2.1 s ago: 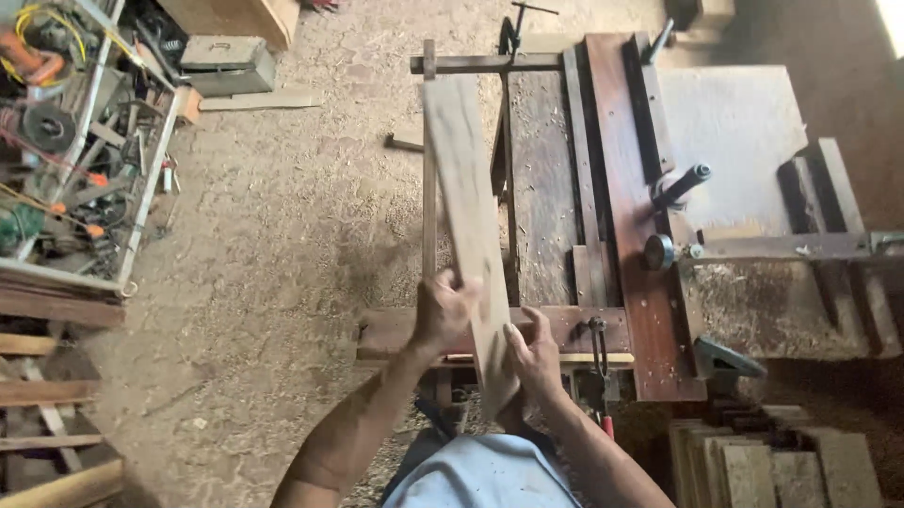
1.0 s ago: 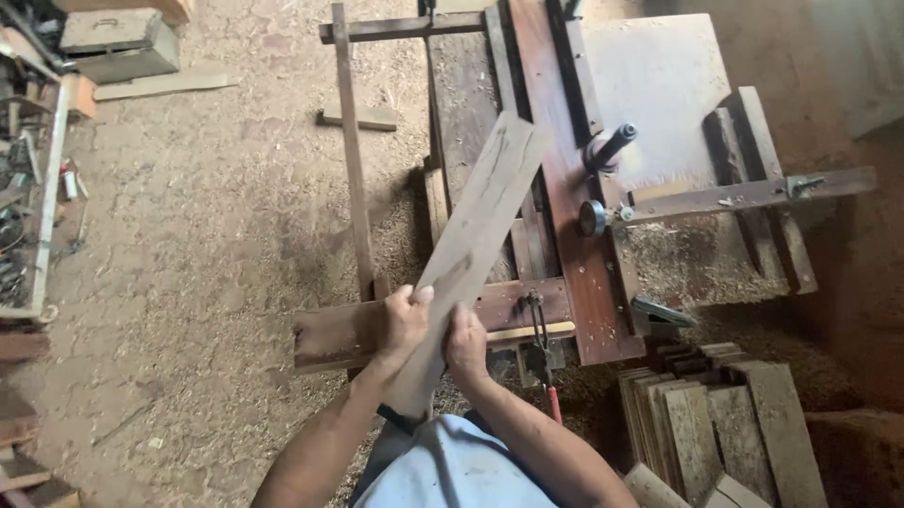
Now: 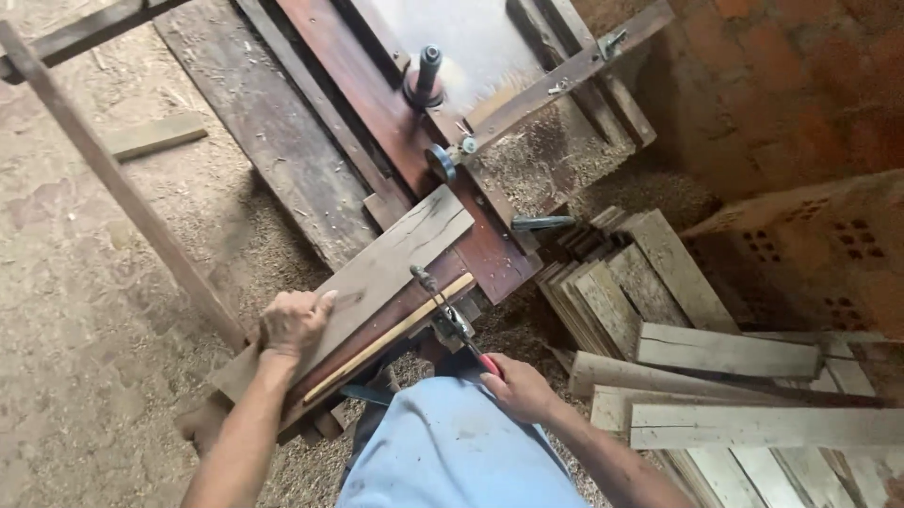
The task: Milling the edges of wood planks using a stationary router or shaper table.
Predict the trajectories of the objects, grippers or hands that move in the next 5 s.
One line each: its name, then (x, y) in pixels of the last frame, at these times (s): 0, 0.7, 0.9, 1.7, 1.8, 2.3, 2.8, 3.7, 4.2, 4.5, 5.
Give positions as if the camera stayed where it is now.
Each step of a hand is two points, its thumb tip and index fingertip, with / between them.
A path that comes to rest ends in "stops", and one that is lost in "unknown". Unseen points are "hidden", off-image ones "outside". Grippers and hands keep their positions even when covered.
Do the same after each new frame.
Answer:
wood plank with dark knot and fine cracks: (346, 294) (382, 299) (383, 296) (353, 233) (348, 219) (325, 186) (323, 171) (329, 154) (325, 154) stops
sliding wooden sled jig: (353, 346) (353, 346) (353, 346) (326, 265) (320, 252) (288, 219) (285, 199) (289, 193) (284, 198) (279, 200) (273, 204)
red-handled toggle clamp: (456, 325) (452, 322) (451, 320) (391, 164) stops
left hand: (334, 295)/(311, 318) (386, 281)/(368, 295) (386, 279)/(368, 294) (377, 276)/(358, 239) (370, 263)/(350, 227) (352, 235)/(331, 200) (345, 224)/(323, 188) (345, 212)/(325, 175) (343, 212)/(321, 175) (340, 211)/(320, 173) (337, 206)/(317, 169)
right hand: (484, 378)/(485, 367) (471, 374)/(474, 350) (464, 369)/(474, 364) (398, 216)/(399, 172) (391, 204)/(392, 160) (371, 173)/(370, 127) (366, 136)/(367, 115) (365, 121)/(372, 104) (360, 118)/(368, 101) stops

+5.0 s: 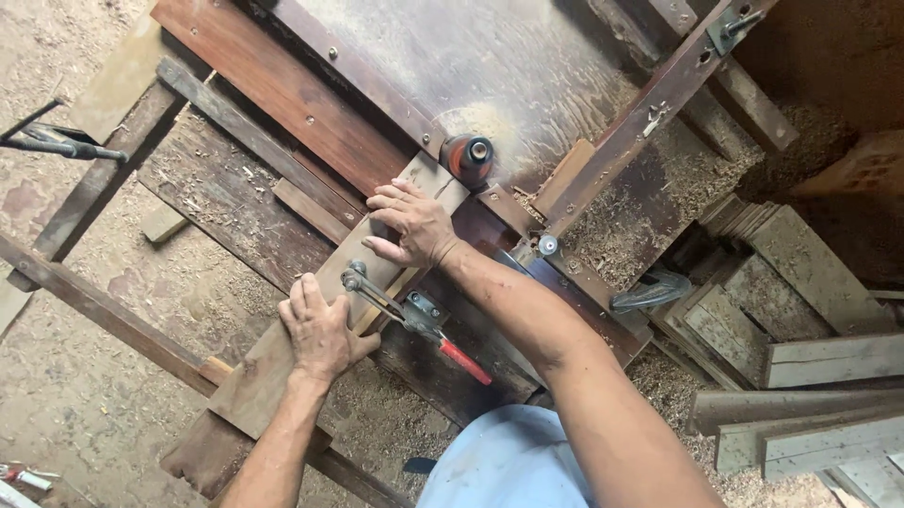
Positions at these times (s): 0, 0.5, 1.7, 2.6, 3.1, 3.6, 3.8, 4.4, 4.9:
wood plank with dark knot and fine cracks: (340, 292) (339, 292) (324, 284) (343, 388) outside outside (738, 504) (623, 316) (588, 268)
sliding wooden sled jig: (311, 356) (312, 352) (317, 324) (383, 323) (442, 413) (440, 387) stops
red-handled toggle clamp: (418, 322) (418, 322) (418, 322) (481, 335) (557, 445) (562, 393) stops
left hand: (378, 336)/(345, 304) (379, 331)/(347, 300) (369, 316)/(336, 285) (336, 399)/(321, 401) outside outside outside (641, 465)/(631, 454) (504, 175)/(453, 192)
right hand: (367, 243)/(374, 217) (367, 238)/(372, 216) (363, 269)/(364, 241) (519, 411)/(521, 403) outside outside outside (725, 386)/(715, 375) (648, 372)/(660, 350)

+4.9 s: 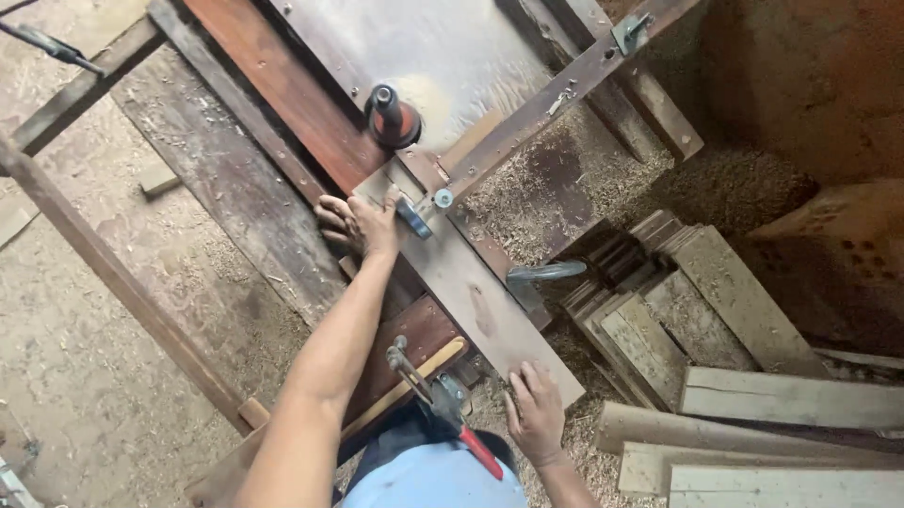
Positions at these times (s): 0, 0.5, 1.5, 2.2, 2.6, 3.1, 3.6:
wood plank with dark knot and fine cracks: (466, 286) (431, 246) (374, 161) (379, 176) (356, 136) (343, 126) (343, 96)
left hand: (397, 190)/(353, 203) (351, 157)/(312, 172) (311, 71)/(262, 78) (376, 153)/(344, 152) (362, 115)/(335, 115) (384, 147)/(348, 136) (374, 112)/(339, 94)
right hand: (512, 395)/(524, 372) (484, 344)/(485, 327) (414, 277)/(422, 250) (405, 303)/(400, 274) (379, 275)/(373, 237) (378, 256)/(370, 236) (364, 220)/(351, 192)

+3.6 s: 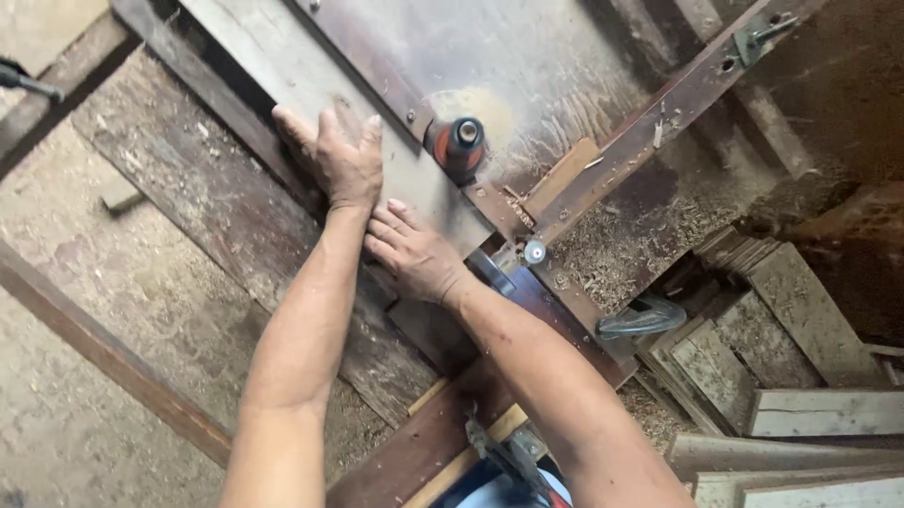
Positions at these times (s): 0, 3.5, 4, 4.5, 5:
wood plank with dark knot and fine cracks: (339, 106) outside outside outside outside
left hand: (380, 120)/(332, 99) outside unknown
right hand: (384, 265)/(364, 233) outside outside outside outside

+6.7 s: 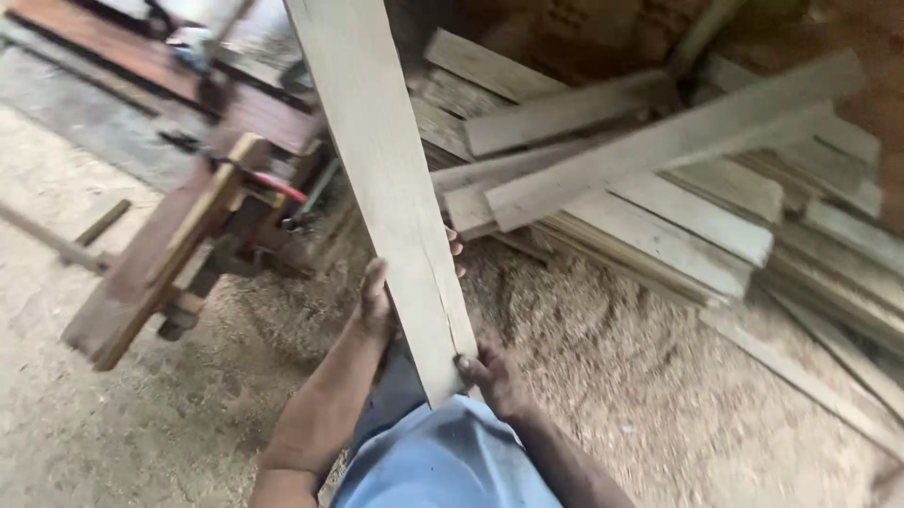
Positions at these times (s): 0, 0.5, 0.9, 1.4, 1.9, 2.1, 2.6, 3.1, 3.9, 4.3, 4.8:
wood plank with one long split: (388, 183) (137, 279) (167, 366) (242, 289) (204, 335) (171, 333) (175, 298) (219, 249) (187, 231) (151, 229) (127, 210)
sliding wooden sled jig: (162, 251) (162, 251) (162, 251) (162, 251) (162, 251) (162, 251) (162, 251) (162, 251) (63, 235) (26, 226) outside
red-handled toggle clamp: (240, 169) (240, 169) (240, 169) (240, 169) (240, 169) (240, 169) (185, 168) (166, 178) outside stops
left hand: (390, 263)/(438, 218) (29, 342)/(103, 272) outside/(63, 374) (137, 357)/(113, 350) (95, 337)/(68, 307) (90, 334)/(54, 323) (115, 264)/(90, 255) (138, 190)/(140, 193) (129, 185)/(107, 164) (89, 174)/(60, 153) (58, 156)/(32, 138)
right hand: (460, 354)/(450, 350) (307, 363)/(313, 318) (252, 387)/(251, 358) (277, 230)/(278, 238) (220, 185)/(221, 197) (195, 158)/(202, 164) (200, 188)/(219, 184) (197, 203)/(210, 196) (99, 123)/(95, 106) (60, 127)/(38, 94) (25, 109)/(4, 77)

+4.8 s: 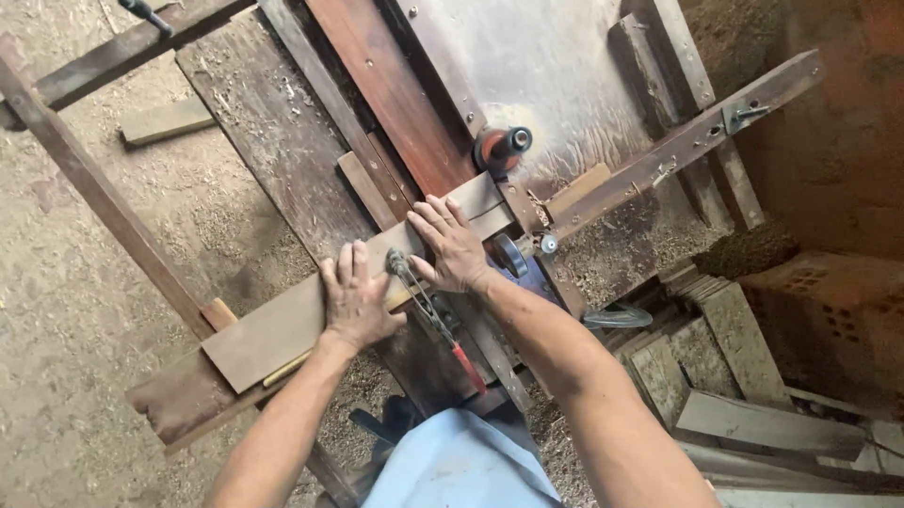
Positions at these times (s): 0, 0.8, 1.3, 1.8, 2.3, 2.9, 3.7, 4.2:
wood plank with one long split: (360, 282) (352, 274) (349, 266) (351, 256) (348, 256) (349, 250) (344, 245) (342, 240)
sliding wooden sled jig: (304, 339) (296, 323) (294, 314) (301, 307) (300, 303) (307, 293) (306, 286) (305, 297)
left hand: (403, 318)/(386, 276) (401, 314)/(380, 274) (397, 307)/(381, 250) (397, 299)/(383, 233) (391, 294)/(378, 229) (386, 291)/(374, 234) (379, 285)/(365, 237) (379, 280)/(365, 229)
right hand: (410, 260)/(410, 212) (402, 221)/(402, 175) (391, 219)/(392, 158) (392, 211)/(390, 155) (391, 211)/(391, 155) (397, 199)/(401, 156) (392, 187)/(400, 161) (389, 175)/(394, 151)

